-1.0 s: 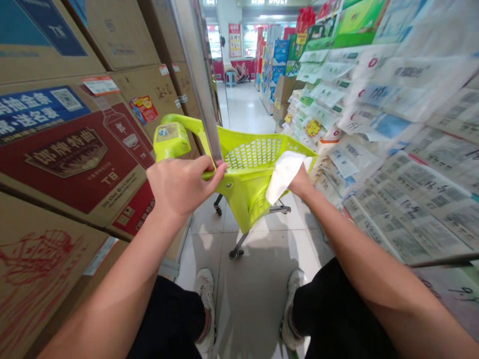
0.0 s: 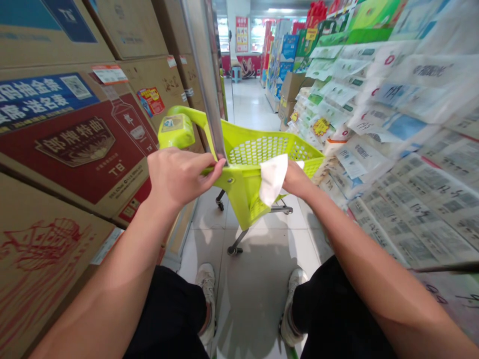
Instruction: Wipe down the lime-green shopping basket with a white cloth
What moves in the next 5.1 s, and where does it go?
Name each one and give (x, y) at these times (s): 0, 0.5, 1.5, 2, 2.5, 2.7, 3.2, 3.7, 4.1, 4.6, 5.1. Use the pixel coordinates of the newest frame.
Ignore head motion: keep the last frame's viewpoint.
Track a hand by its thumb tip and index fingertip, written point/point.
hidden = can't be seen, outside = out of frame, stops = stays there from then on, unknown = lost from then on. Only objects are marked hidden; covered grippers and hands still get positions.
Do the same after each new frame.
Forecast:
lime-green shopping cart: (249, 168) (249, 168) (255, 166) (259, 169) (262, 169) (262, 168) (260, 170) (275, 162) (275, 153) (261, 160) (253, 160)
white cloth: (275, 177) (261, 182) (243, 175) (292, 181) (292, 182) (272, 184) (326, 182) (329, 184) (286, 193) (252, 202) (280, 183)
left hand: (220, 160)/(205, 172) (216, 163)/(202, 179) (218, 158)/(206, 172) (212, 159)/(201, 170) (220, 159)/(210, 167) (223, 166)/(208, 165) (212, 154)/(182, 126) (241, 170)/(222, 138) (272, 181)/(259, 164) (241, 181)/(244, 173) (240, 175)/(246, 186)
right hand: (271, 176)/(268, 171) (255, 182)/(254, 177) (234, 170)/(225, 151) (280, 176)/(281, 175) (273, 175)/(267, 172) (265, 179)/(259, 170) (319, 180)/(320, 179) (321, 184)/(326, 180) (279, 200)/(279, 178) (268, 206)/(269, 204) (308, 170)/(300, 167)

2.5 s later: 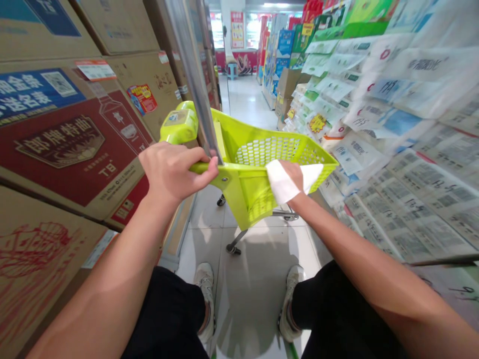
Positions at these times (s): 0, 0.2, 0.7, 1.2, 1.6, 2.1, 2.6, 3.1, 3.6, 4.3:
lime-green shopping cart: (256, 168) (256, 166) (254, 168) (270, 160) (270, 151) (256, 158) (246, 158) (246, 158) (240, 157) (238, 157)
white cloth: (288, 181) (268, 182) (322, 179) (325, 181) (282, 192) (248, 201) (275, 181) (288, 200) (269, 198) (278, 195)
left hand: (212, 158)/(203, 166) (216, 165)/(202, 164) (204, 153)/(173, 124) (236, 168)/(217, 136) (268, 179)/(255, 163) (236, 180)/(240, 172) (234, 174)/(241, 185) (242, 222)/(239, 229) (261, 206)/(259, 197) (245, 195)/(244, 192)
right hand: (269, 174)/(263, 170) (260, 177)/(255, 169) (315, 177)/(317, 176) (317, 181)/(322, 177) (275, 199)/(275, 176) (264, 205)/(265, 203) (303, 167)/(296, 165) (307, 180)/(296, 173) (272, 194)/(275, 193) (290, 169)/(294, 166)

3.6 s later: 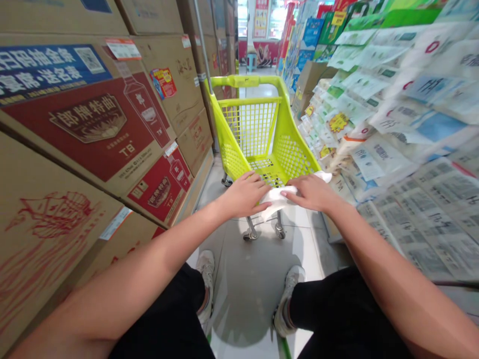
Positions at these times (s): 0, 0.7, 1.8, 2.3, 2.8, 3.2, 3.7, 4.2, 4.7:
lime-green shopping cart: (258, 148) (257, 148) (251, 149) (246, 147) (251, 146) (252, 145) (254, 146) (251, 145) (247, 148)
white cloth: (281, 194) (290, 193) (278, 194) (280, 194) (262, 200) (256, 199) (255, 197) (248, 198) (246, 200)
left hand: (272, 202)/(270, 193) (257, 189)/(256, 186) (248, 193)/(241, 190) (249, 193)/(244, 190) (254, 201)/(250, 193) (245, 166)/(243, 153) (240, 173)/(233, 156) unknown
right hand: (284, 191)/(287, 190) (306, 167)/(310, 165) (309, 187)/(314, 186) (309, 179)/(320, 179) (266, 196)/(277, 193) (259, 197)/(267, 191) (248, 195)/(258, 192) (234, 193)/(246, 192) (246, 203)/(255, 198)

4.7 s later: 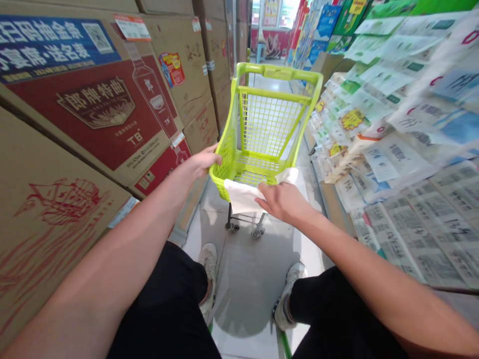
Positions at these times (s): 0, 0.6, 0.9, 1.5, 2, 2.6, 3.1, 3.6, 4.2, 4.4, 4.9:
lime-green shopping cart: (263, 142) (290, 147) (304, 147) (324, 158) (306, 159) (308, 161) (318, 159) (321, 158) (319, 158) (321, 157) (314, 157)
white cloth: (256, 195) (258, 208) (268, 209) (266, 178) (284, 183) (308, 183) (294, 188) (321, 182) (319, 181) (318, 183) (310, 182)
left hand: (222, 165)/(234, 147) (229, 154)/(232, 138) (258, 192)/(249, 194) (248, 158)/(239, 167) (258, 173)/(255, 176) (241, 189)/(236, 182) unknown
right hand: (257, 199)/(265, 194) (254, 217)/(267, 203) (285, 187)/(298, 186) (303, 155)/(304, 165) (316, 156)/(317, 147) (291, 167)/(301, 176) (257, 174)/(272, 180) (287, 169)/(304, 176) (282, 173)/(302, 177) (275, 174)/(297, 178) (275, 176)/(296, 174)

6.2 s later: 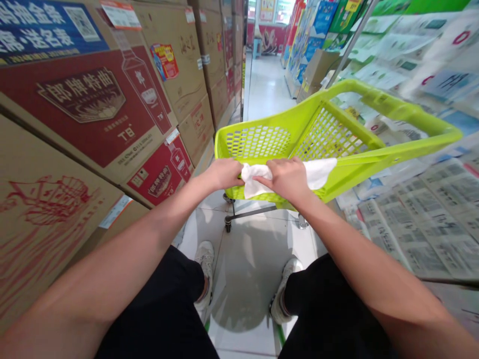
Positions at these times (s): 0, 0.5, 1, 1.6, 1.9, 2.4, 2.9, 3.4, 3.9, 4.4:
lime-green shopping cart: (303, 150) (297, 147) (297, 146) (295, 145) (298, 145) (290, 148) (298, 149) (300, 146) (315, 145) (324, 153)
white cloth: (288, 177) (310, 168) (287, 173) (314, 169) (284, 174) (337, 159) (315, 174) (294, 165) (274, 164) (371, 155)
right hand: (257, 176)/(274, 172) (286, 168)/(300, 165) (258, 173)/(271, 169) (278, 169)/(292, 164) (255, 172)/(267, 170) (311, 158)/(320, 155) (338, 167)/(342, 152) (335, 158)/(318, 152) (325, 128)/(291, 120) (445, 89)/(404, 78)

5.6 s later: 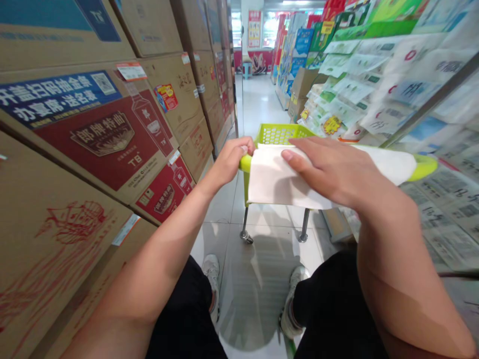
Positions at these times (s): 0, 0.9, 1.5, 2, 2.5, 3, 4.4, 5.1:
lime-green shopping cart: (288, 165) (263, 162) (259, 154) (253, 146) (246, 151) (243, 154) (252, 165) (251, 167)
white cloth: (303, 176) (285, 160) (349, 146) (343, 182) (340, 170) (265, 153) (290, 186) (272, 183)
left hand: (253, 143)/(247, 158) (185, 127)/(187, 130) (271, 164)/(269, 131) (248, 134)/(240, 125) (211, 137)/(209, 131) (213, 149)/(221, 136) (241, 171)/(231, 169) (238, 172)/(231, 175)
right hand: (284, 152)/(289, 159) (288, 164)/(287, 142) (343, 143)/(323, 145) (357, 174)/(343, 167) (358, 151)/(327, 140) (270, 143)/(255, 148) (280, 179)/(294, 181) (264, 175)/(257, 170)

